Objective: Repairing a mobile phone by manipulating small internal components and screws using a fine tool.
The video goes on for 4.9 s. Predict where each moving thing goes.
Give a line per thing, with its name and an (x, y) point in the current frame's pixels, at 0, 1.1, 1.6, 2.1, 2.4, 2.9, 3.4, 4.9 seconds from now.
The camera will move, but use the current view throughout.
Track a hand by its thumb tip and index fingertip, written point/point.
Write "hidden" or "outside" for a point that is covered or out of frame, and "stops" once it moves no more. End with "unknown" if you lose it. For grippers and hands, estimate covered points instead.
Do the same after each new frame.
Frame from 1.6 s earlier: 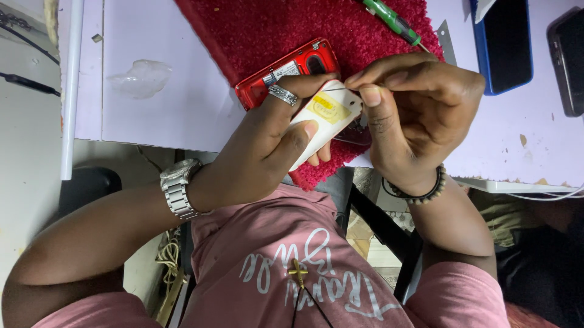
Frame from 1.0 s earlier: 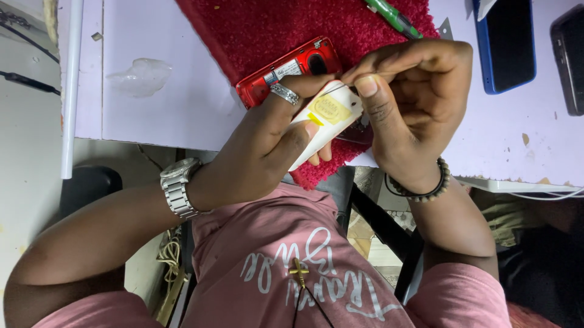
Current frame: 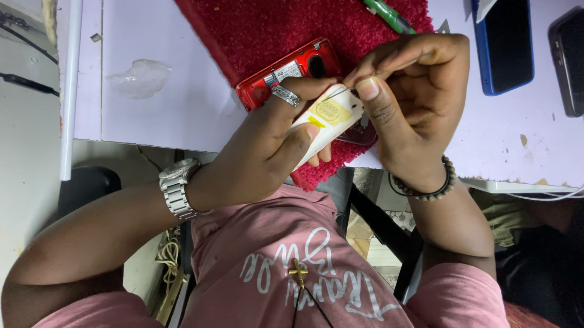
red phone back cover with white inside: (322, 124) (323, 119) (313, 123) (314, 126) (316, 127) (319, 125) (319, 121) (314, 108)
piece of yellowish tape: (330, 112) (330, 112) (317, 105) (321, 111) (322, 112) (330, 113) (340, 114) (359, 99)
thin metal needle: (340, 92) hidden hidden hidden (365, 131) hidden hidden hidden
left hand: (315, 128)/(335, 87) (312, 122)/(336, 80) (303, 128)/(331, 75) (308, 127)/(336, 82) (302, 132)/(339, 85) (305, 130)/(332, 84) (317, 123)/(336, 79) (315, 121)/(330, 76)
right hand: (365, 76)/(396, 66) (418, 96)/(419, 109) (326, 103)/(329, 94) (331, 99)/(341, 102) (335, 105)/(343, 108) (341, 110)/(346, 110) (350, 99)/(357, 101) (374, 87)/(368, 97)

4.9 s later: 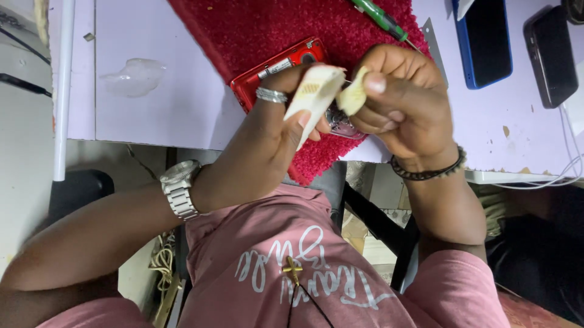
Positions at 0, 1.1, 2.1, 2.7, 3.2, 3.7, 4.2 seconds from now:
red phone back cover with white inside: (310, 103) (312, 106) (322, 106) (306, 100) stops
piece of yellowish tape: (353, 93) hidden (352, 63) stops
thin metal needle: hidden hidden (459, 89) (335, 95) (331, 94) (327, 97) (325, 97)
left hand: (311, 115)/(324, 72) (310, 116)/(323, 91) (322, 122)/(318, 83) (321, 115)/(302, 90) stops
right hand: (367, 81)/(361, 91) (354, 71)/(351, 65) (441, 51)/(431, 62) (376, 114)/(376, 122) (364, 108)/(367, 121) (356, 116)/(357, 127) (352, 117)/(355, 122)

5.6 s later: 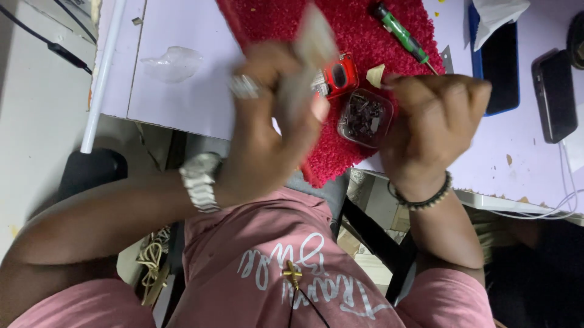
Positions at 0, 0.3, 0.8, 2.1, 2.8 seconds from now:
red phone back cover with white inside: (306, 68) (291, 24) (330, 80) (391, 128) (381, 126)
red phone body: (328, 78) (328, 78) hidden (399, 123) (386, 136)
thin metal needle: hidden hidden (389, 57) (423, 72) (423, 72)
left hand: (314, 101)/(296, 86) (299, 31)/(310, 15) (329, 74)/(341, 42) (358, 147)/(383, 128) (350, 155)/(369, 114)
right hand: (409, 94)/(393, 82) (436, 55)/(426, 50) (403, 68)/(398, 66) (375, 150)/(376, 103) (417, 98)/(376, 93)

